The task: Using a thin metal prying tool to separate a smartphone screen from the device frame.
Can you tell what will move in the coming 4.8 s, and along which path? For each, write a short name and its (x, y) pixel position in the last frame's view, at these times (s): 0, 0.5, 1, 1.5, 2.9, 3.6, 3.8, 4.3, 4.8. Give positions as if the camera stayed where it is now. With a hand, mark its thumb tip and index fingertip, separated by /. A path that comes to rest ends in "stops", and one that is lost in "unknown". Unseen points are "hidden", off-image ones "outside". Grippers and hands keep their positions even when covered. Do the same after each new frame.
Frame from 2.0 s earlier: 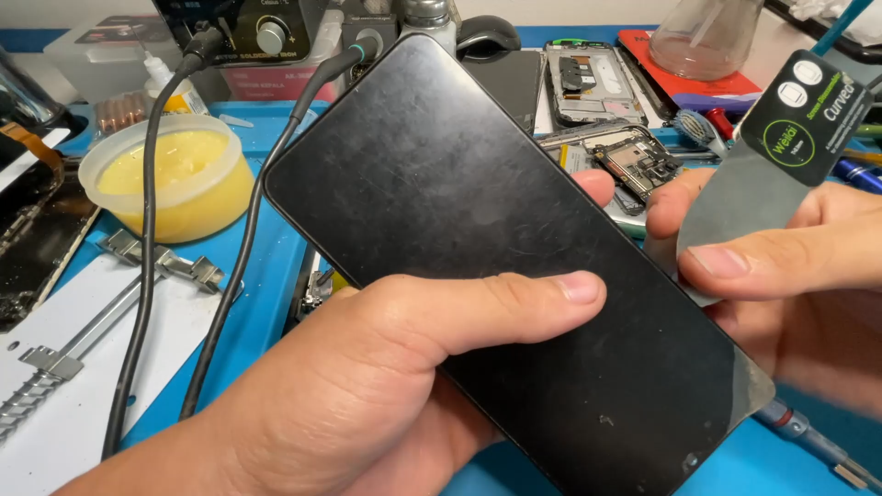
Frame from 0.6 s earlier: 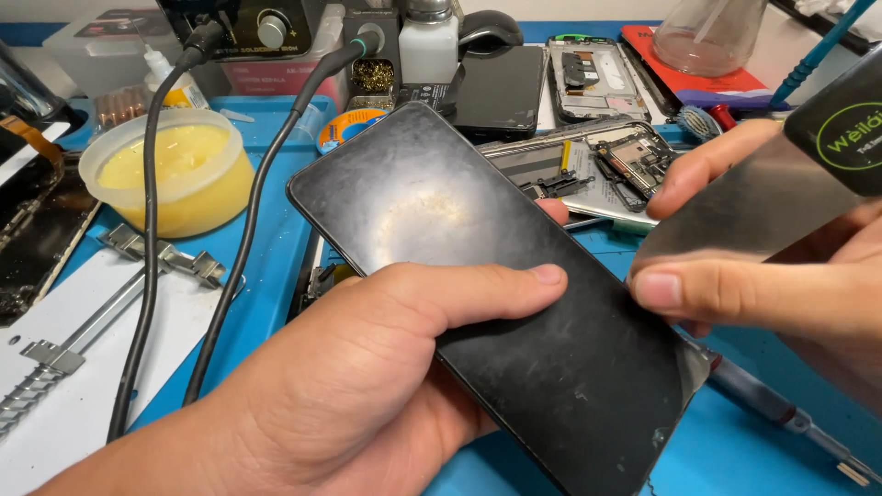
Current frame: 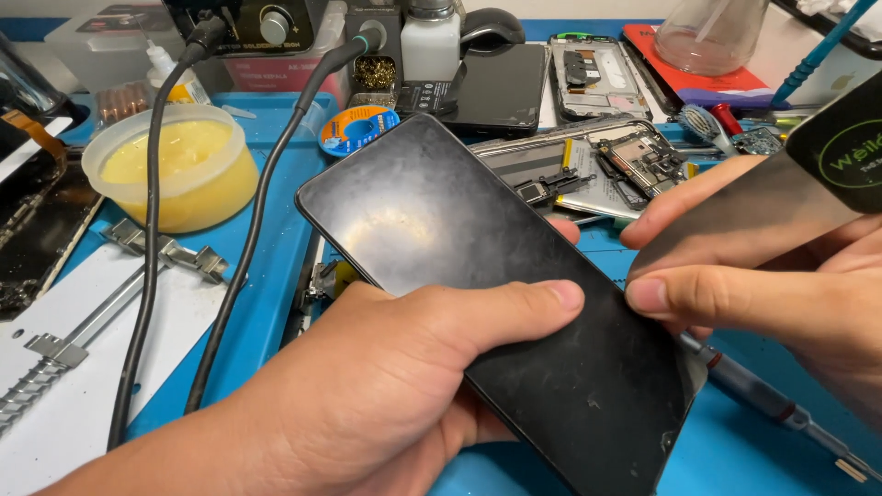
black smartphone: (503, 296) (565, 333) (488, 258) (482, 242) (495, 277) (499, 287) (481, 281) (471, 282) (497, 324)
thin metal prying tool with black label: (772, 204) (782, 183) (801, 153) (802, 152) (771, 224) (748, 155) (680, 110) (686, 123) (687, 143)
left hand: (581, 292)/(597, 288) (648, 362)/(676, 313) (571, 286)/(595, 226) (580, 227)/(603, 195) (579, 291)/(597, 268) (582, 320)/(593, 292) (551, 292)/(573, 266) (539, 298)/(551, 265) (503, 195)/(534, 218)
right hand: (637, 283)/(643, 298) (648, 278)/(639, 256) (683, 227)/(663, 183) (676, 225)/(678, 153) (642, 238)/(653, 210) (586, 228)/(591, 246) (560, 229)/(580, 233) (536, 221)/(541, 210) (589, 259)/(574, 186)

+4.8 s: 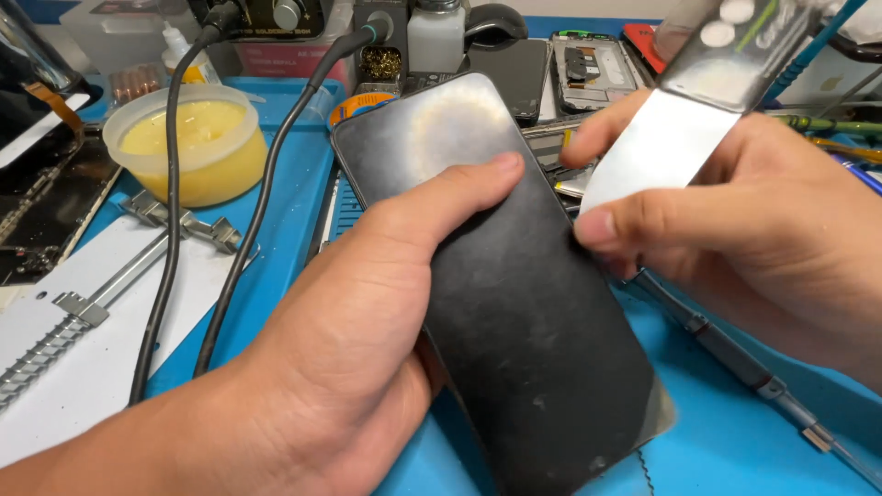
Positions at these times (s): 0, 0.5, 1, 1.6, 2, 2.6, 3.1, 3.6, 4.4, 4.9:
black smartphone: (503, 282) (516, 307) (545, 287) (533, 291) (537, 289) (537, 300) (542, 302) (541, 290) (575, 329) (581, 329)
thin metal prying tool with black label: (682, 121) (698, 116) (766, 97) (763, 115) (768, 107) (768, 110) (776, 104) (771, 100) (750, 79) (763, 102)
left hand: (512, 161)/(539, 185) (491, 147)/(547, 206) (554, 199)/(563, 210) (555, 189)/(566, 189) (562, 194)/(562, 214) (561, 210)/(567, 206) (580, 232)/(603, 205) (580, 219)/(611, 218) (530, 140)/(590, 219) (569, 176)/(618, 248)
right hand: (588, 229)/(576, 163) (596, 200)/(583, 167) (625, 150)/(667, 133) (631, 161)/(691, 137) (633, 164)/(692, 147) (617, 173)/(696, 167) (626, 183)/(699, 155) (639, 162)/(705, 146) (683, 86)/(652, 62) (644, 154)/(636, 101)

